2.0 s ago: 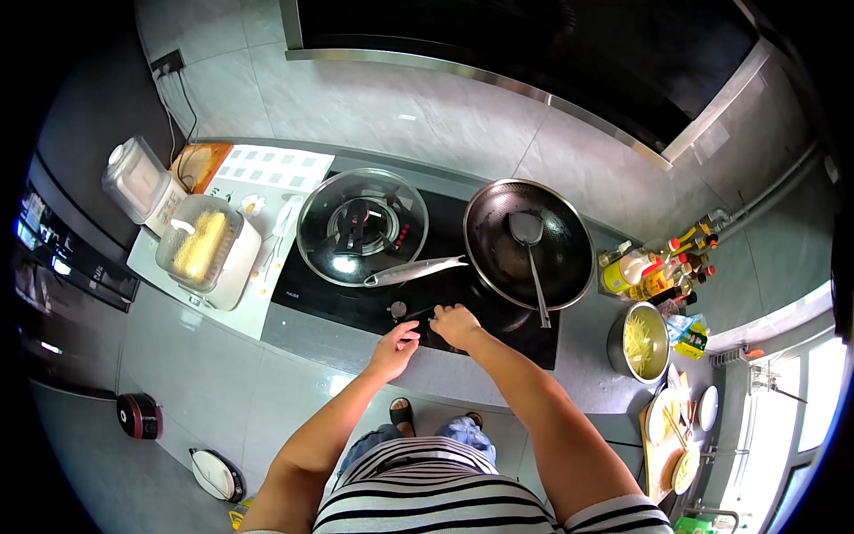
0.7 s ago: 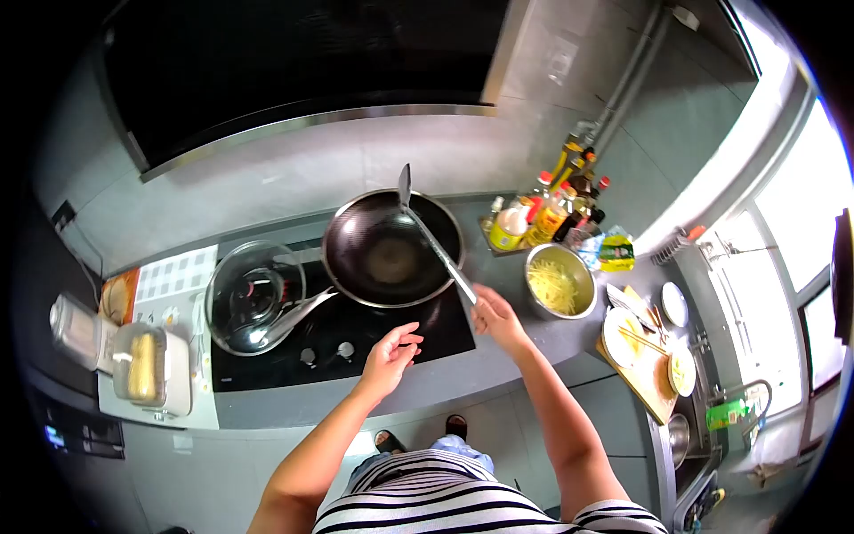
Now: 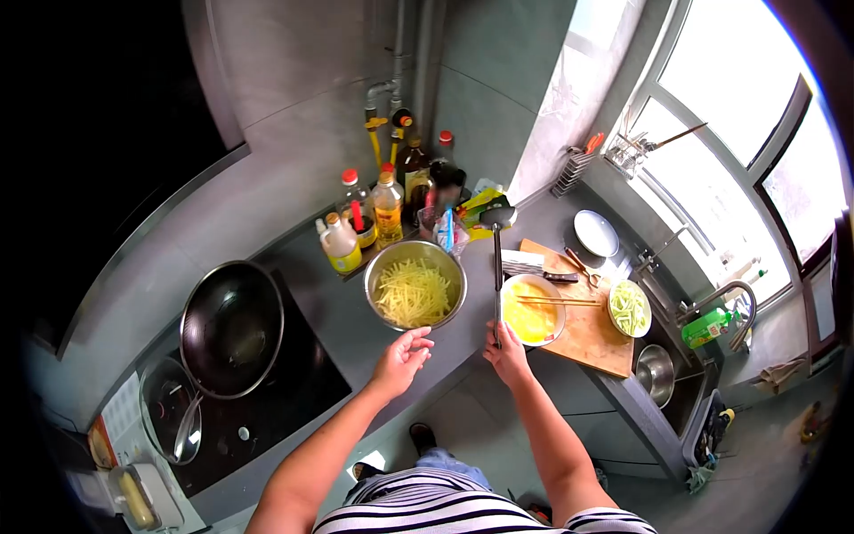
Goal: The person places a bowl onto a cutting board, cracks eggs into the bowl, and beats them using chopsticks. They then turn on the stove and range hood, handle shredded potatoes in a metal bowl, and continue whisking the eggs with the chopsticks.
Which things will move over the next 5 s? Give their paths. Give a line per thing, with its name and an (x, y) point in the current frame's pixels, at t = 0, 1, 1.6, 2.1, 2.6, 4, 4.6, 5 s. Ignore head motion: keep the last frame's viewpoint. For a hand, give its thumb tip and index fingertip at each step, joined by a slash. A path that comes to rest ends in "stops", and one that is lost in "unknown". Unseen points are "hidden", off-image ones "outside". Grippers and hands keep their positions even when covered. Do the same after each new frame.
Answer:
metal spatula: (498, 256) (518, 274) (511, 266) stops
left hand: (427, 351)/(429, 331) (464, 310)/(466, 293) (462, 315)/(464, 297) (400, 271)/(396, 243) unknown
right hand: (500, 323)/(489, 325) (479, 292)/(473, 292) (473, 296)/(475, 293) (425, 252)/(427, 236) unknown

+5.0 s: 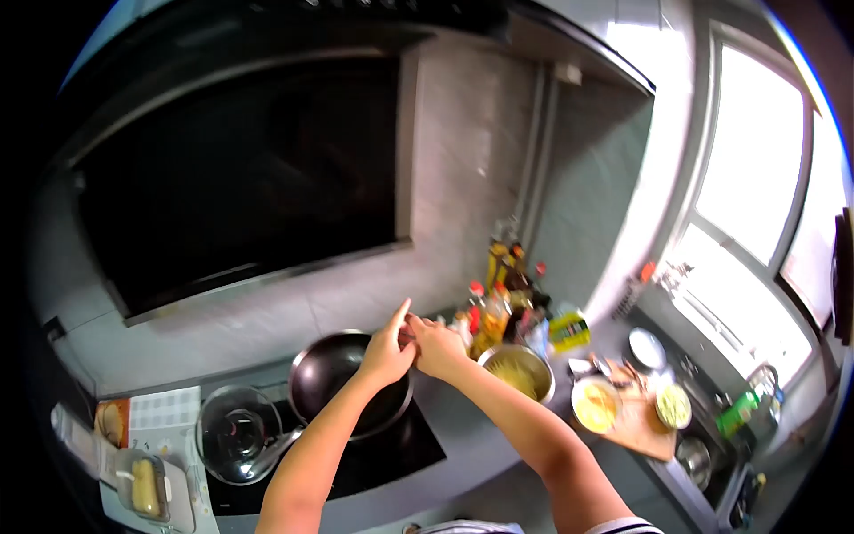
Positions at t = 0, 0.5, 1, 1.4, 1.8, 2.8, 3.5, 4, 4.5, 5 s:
metal bowl of shredded potatoes: (515, 375) (515, 375) (515, 375) (515, 375) (518, 374) (526, 387) stops
left hand: (417, 343)/(409, 302) (523, 422)/(521, 396) (574, 414)/(570, 398) (572, 401)/(571, 389) (518, 382)/(515, 366) (516, 375)/(518, 373) (515, 379)/(513, 381) (514, 372)/(516, 370) (513, 379)/(517, 374) (517, 384)/(516, 382)
right hand: (418, 348)/(411, 318) (544, 416)/(550, 395) (604, 413)/(604, 403) (596, 403)/(595, 394) (551, 388)/(554, 378) (557, 389)/(559, 382) (561, 388)/(561, 373) (527, 387)/(528, 389) (518, 391)/(519, 393) (523, 386)/(523, 387)

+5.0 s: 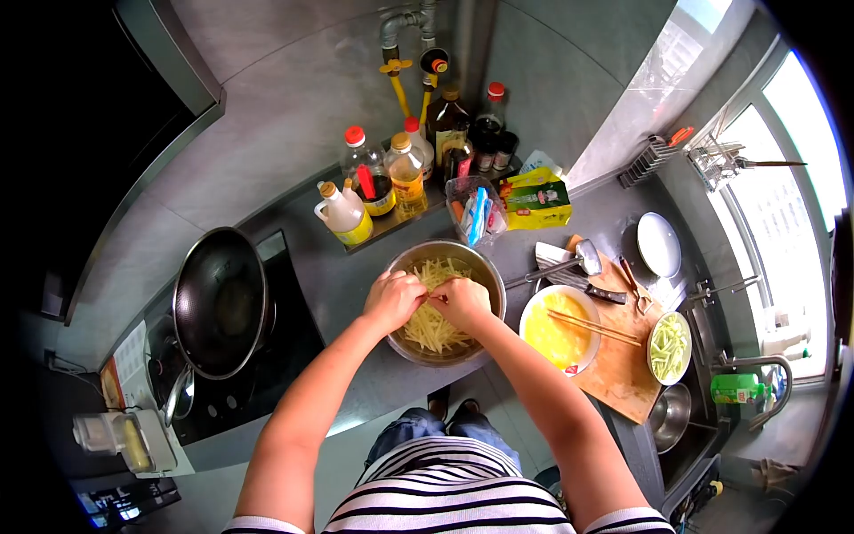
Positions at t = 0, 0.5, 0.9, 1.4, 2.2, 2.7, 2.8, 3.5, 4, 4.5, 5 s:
white bowl of beaten eggs: (559, 330) (559, 330) (559, 330) (559, 330) (559, 330) (559, 330) (559, 330) (559, 331) (570, 332) (604, 342) (610, 351)
pair of wooden chopsticks: (594, 327) (594, 327) (594, 327) (594, 327) (594, 327) (594, 327) (594, 327) (597, 331) (632, 332) (644, 343) (639, 356)
left hand: (421, 300)/(421, 295) (416, 283)/(418, 281) (462, 313)/(463, 294) (607, 411)/(608, 397) (634, 533)/(638, 529) (652, 466)/(655, 457) (644, 437)/(646, 427) (533, 343)/(529, 346) (537, 336)/(526, 332) (574, 337)/(564, 338) (583, 343)/(573, 342)
right hand: (433, 302)/(435, 300) (451, 301)/(451, 298) (470, 319)/(468, 306) (614, 411)/(608, 408) outside (663, 476)/(667, 468) (662, 447)/(664, 437) (632, 328)/(622, 329) (660, 339)/(651, 336) (684, 337)/(674, 333) (681, 342)/(672, 343)

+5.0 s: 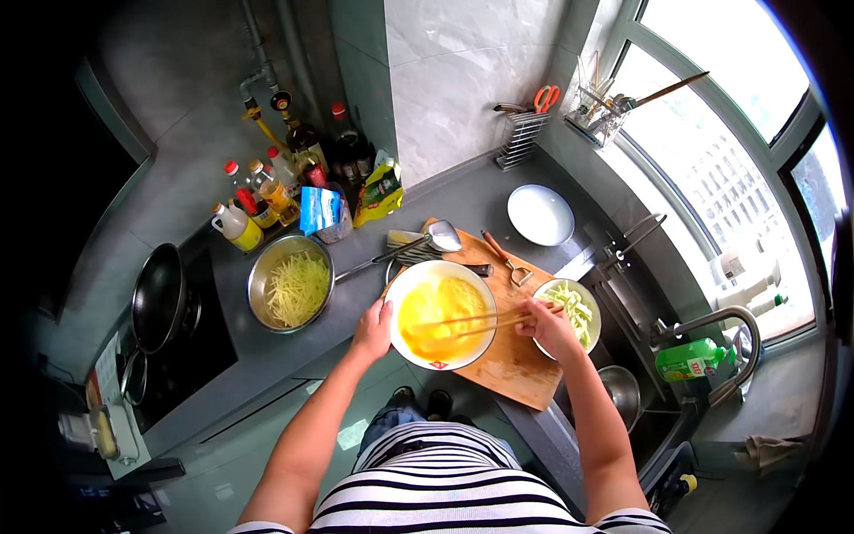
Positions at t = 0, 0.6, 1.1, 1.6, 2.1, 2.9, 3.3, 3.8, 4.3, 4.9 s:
pair of wooden chopsticks: (486, 320) (503, 317) (511, 304) (490, 303) (506, 299) (508, 317) (502, 311) (498, 293) (530, 298) (505, 293)
left hand: (389, 302)/(391, 306) (382, 303)/(384, 310) (382, 302)/(383, 310) (389, 292)/(402, 298) (384, 290)/(410, 288) (377, 294)/(407, 294) (382, 291)/(409, 290) (385, 296)/(412, 298) (372, 293)/(403, 292) (371, 294)/(402, 294)
right hand: (535, 298)/(524, 301) (541, 294)/(530, 298) (543, 290)/(531, 294) (518, 286)/(497, 278) (541, 285)/(526, 283) (546, 294)/(528, 295) (540, 292)/(521, 294) (537, 295)/(519, 299) (566, 285)/(550, 287) (541, 297)/(523, 298)

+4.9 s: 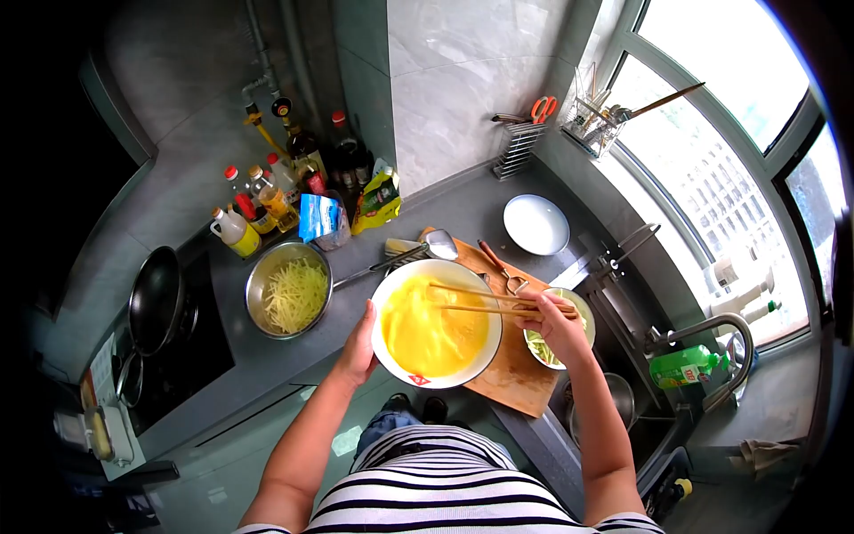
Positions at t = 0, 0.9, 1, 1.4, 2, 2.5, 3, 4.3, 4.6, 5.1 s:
pair of wooden chopsticks: (502, 302) (490, 327) (492, 312) (490, 336) (508, 322) (522, 308) (508, 321) (508, 332) (523, 316) (512, 308)

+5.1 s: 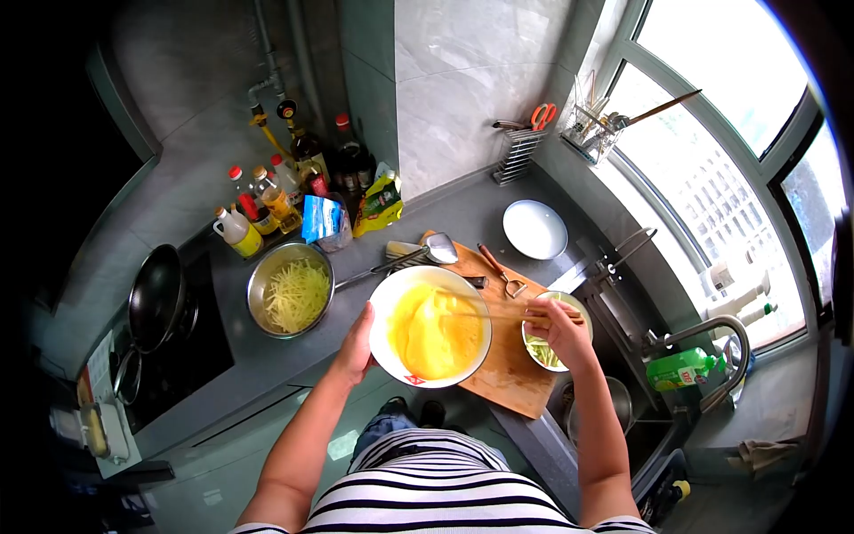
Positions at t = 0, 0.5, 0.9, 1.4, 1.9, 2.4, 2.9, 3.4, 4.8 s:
pair of wooden chopsticks: (512, 308) (523, 313) (521, 307) (516, 314) (523, 318) (516, 322) (514, 330) (514, 333) (520, 315)

